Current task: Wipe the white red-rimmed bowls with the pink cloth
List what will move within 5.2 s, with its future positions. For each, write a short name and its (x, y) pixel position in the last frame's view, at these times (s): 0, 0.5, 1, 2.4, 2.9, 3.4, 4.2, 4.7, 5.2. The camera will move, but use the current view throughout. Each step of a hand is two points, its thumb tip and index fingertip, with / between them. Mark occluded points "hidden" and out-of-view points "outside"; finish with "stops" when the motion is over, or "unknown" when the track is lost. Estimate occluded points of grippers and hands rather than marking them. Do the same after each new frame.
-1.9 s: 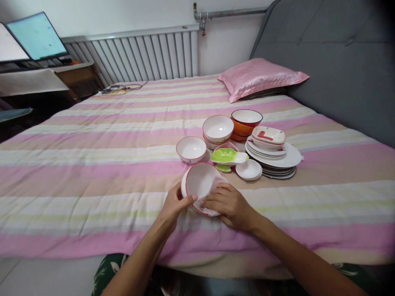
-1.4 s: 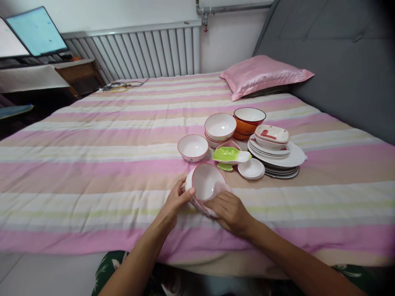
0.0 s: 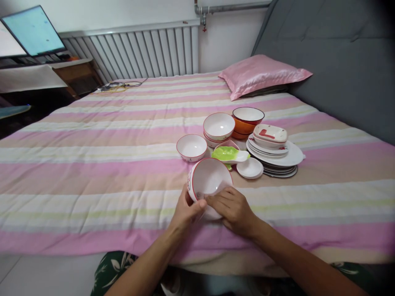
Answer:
pink cloth: (215, 198) (209, 207) (209, 206) (210, 206) (207, 203) (219, 195) (217, 192) (219, 196) (221, 193)
left hand: (208, 202)/(202, 183) (197, 192)/(200, 194) (201, 194)/(203, 184) (201, 196)/(202, 194) unknown
right hand: (217, 206)/(203, 201) (209, 210)/(198, 205) (212, 206)/(201, 203) (208, 208)/(198, 202) (212, 201)/(201, 195) (206, 219)/(200, 208) (208, 214)/(202, 207) (205, 216)/(202, 208) (209, 216)/(207, 217)

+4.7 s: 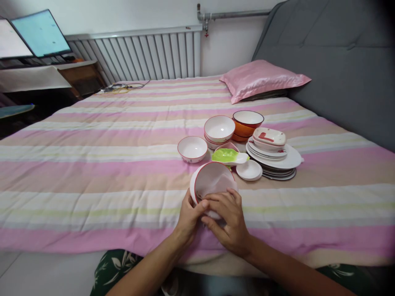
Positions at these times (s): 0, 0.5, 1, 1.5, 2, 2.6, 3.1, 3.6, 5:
white red-rimmed bowl: (213, 189) (212, 190) (206, 187) (202, 189) (203, 188) (204, 187) (202, 193) (212, 191) (203, 189)
pink cloth: (218, 196) (220, 194) (215, 198) (213, 193) (217, 195) (215, 192) (212, 198) (220, 196) (211, 197)
left hand: (209, 200)/(206, 187) (209, 201)/(203, 188) (197, 193)/(202, 187) (196, 192)/(197, 181) unknown
right hand: (205, 216)/(202, 207) (208, 215)/(207, 216) (211, 215)/(207, 214) (213, 202)/(205, 201) (206, 214)/(197, 211) (207, 213)/(198, 208) (209, 205)/(199, 201) (213, 212)/(200, 203) (213, 203)/(200, 194)

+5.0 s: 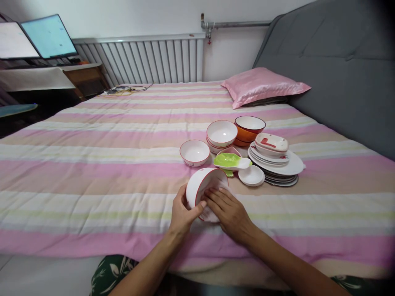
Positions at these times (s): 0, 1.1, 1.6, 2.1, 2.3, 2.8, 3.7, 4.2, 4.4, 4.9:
white red-rimmed bowl: (207, 193) (203, 195) (202, 195) (207, 202) (209, 202) (206, 206) (212, 209) (213, 204) (214, 204) (210, 204)
pink cloth: (214, 201) (208, 203) (233, 196) (243, 184) (256, 173) (211, 195) (220, 204) (229, 191) (231, 191) (208, 203)
left hand: (205, 200)/(196, 183) (199, 194)/(197, 185) (198, 192)/(194, 186) (205, 199)/(201, 189) (205, 198)/(201, 187) (208, 208)/(204, 194) (215, 226)/(212, 196) (214, 222)/(210, 194) (217, 222)/(211, 189) (217, 217)/(211, 184)
right hand: (216, 208)/(203, 198) (211, 212)/(198, 203) (239, 182)/(230, 175) (261, 172)/(249, 164) (275, 160)/(260, 158) (216, 226)/(207, 183) (220, 200)/(208, 196) (219, 194)/(217, 182) (222, 190)/(219, 178) (209, 203)/(195, 198)

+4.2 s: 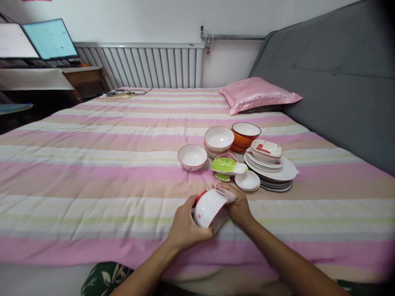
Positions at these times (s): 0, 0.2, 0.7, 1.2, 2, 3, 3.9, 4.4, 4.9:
pink cloth: (226, 196) (228, 196) (206, 208) (214, 206) (229, 197) (219, 206) (229, 196) (224, 200) (228, 197)
left hand: (211, 228)/(208, 199) (215, 227)/(209, 194) (214, 222)/(208, 189) (210, 225)/(208, 188) (210, 222)/(208, 187) (215, 227)/(208, 191) stops
right hand: (216, 199)/(214, 187) (219, 195)/(217, 183) (207, 208)/(193, 203) (208, 211)/(199, 211) (222, 197)/(217, 184) (213, 209)/(203, 207) (225, 194)/(219, 181) (218, 208)/(205, 200) (226, 195)/(218, 185)

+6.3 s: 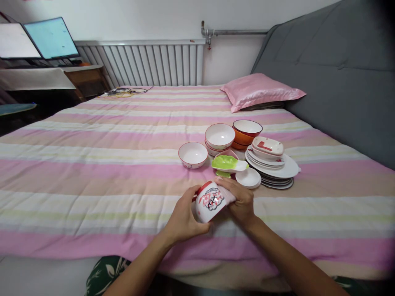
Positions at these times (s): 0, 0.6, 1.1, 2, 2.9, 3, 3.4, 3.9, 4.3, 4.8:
white red-rimmed bowl: (212, 203) (210, 204) (210, 204) (211, 207) (208, 202) (209, 204) (209, 205) (209, 202) (204, 207) (202, 206)
pink cloth: (227, 196) (221, 198) (220, 202) (218, 206) (225, 187) (220, 194) (218, 196) (226, 193) (212, 200) (218, 197)
left hand: (210, 223)/(206, 187) (214, 226)/(207, 186) (208, 224)/(207, 189) (219, 231)/(207, 186) (210, 221)/(204, 185) (214, 222)/(205, 186) (209, 218)/(206, 189) (213, 217)/(206, 187) (210, 216)/(205, 188) (207, 210)/(201, 182)
right hand: (223, 191)/(216, 180) (214, 203)/(202, 195) (218, 196)/(208, 190) (221, 201)/(207, 193) (225, 192)/(214, 177) (224, 193)/(210, 182) (221, 195)/(209, 185) (223, 197)/(216, 182) (215, 202)/(205, 187) (220, 203)/(211, 182)

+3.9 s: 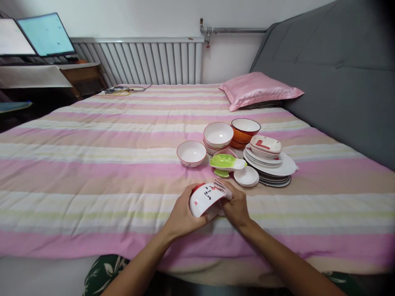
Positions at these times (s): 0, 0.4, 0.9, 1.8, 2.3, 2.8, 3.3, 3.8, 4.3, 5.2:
white red-rimmed bowl: (207, 201) (203, 205) (200, 204) (199, 196) (200, 196) (200, 196) (189, 188) (182, 184) stops
pink cloth: (224, 192) (211, 198) (216, 195) (224, 192) (241, 195) (235, 190) (231, 190) (227, 194) (224, 194) (232, 196)
left hand: (212, 215)/(205, 185) (208, 214)/(204, 186) (206, 208)/(199, 181) (197, 187)/(196, 183) (196, 186)/(196, 183) (196, 186)/(196, 182) (177, 175)/(182, 175) (170, 172)/(173, 173) stops
right hand: (222, 195)/(215, 180) (213, 200)/(203, 185) (218, 201)/(209, 181) (230, 179)/(228, 180) (236, 173)/(229, 177) (232, 174)/(224, 173) (249, 170)/(229, 172) (245, 170)/(237, 171) (232, 201)/(224, 192) (261, 198)/(263, 200)

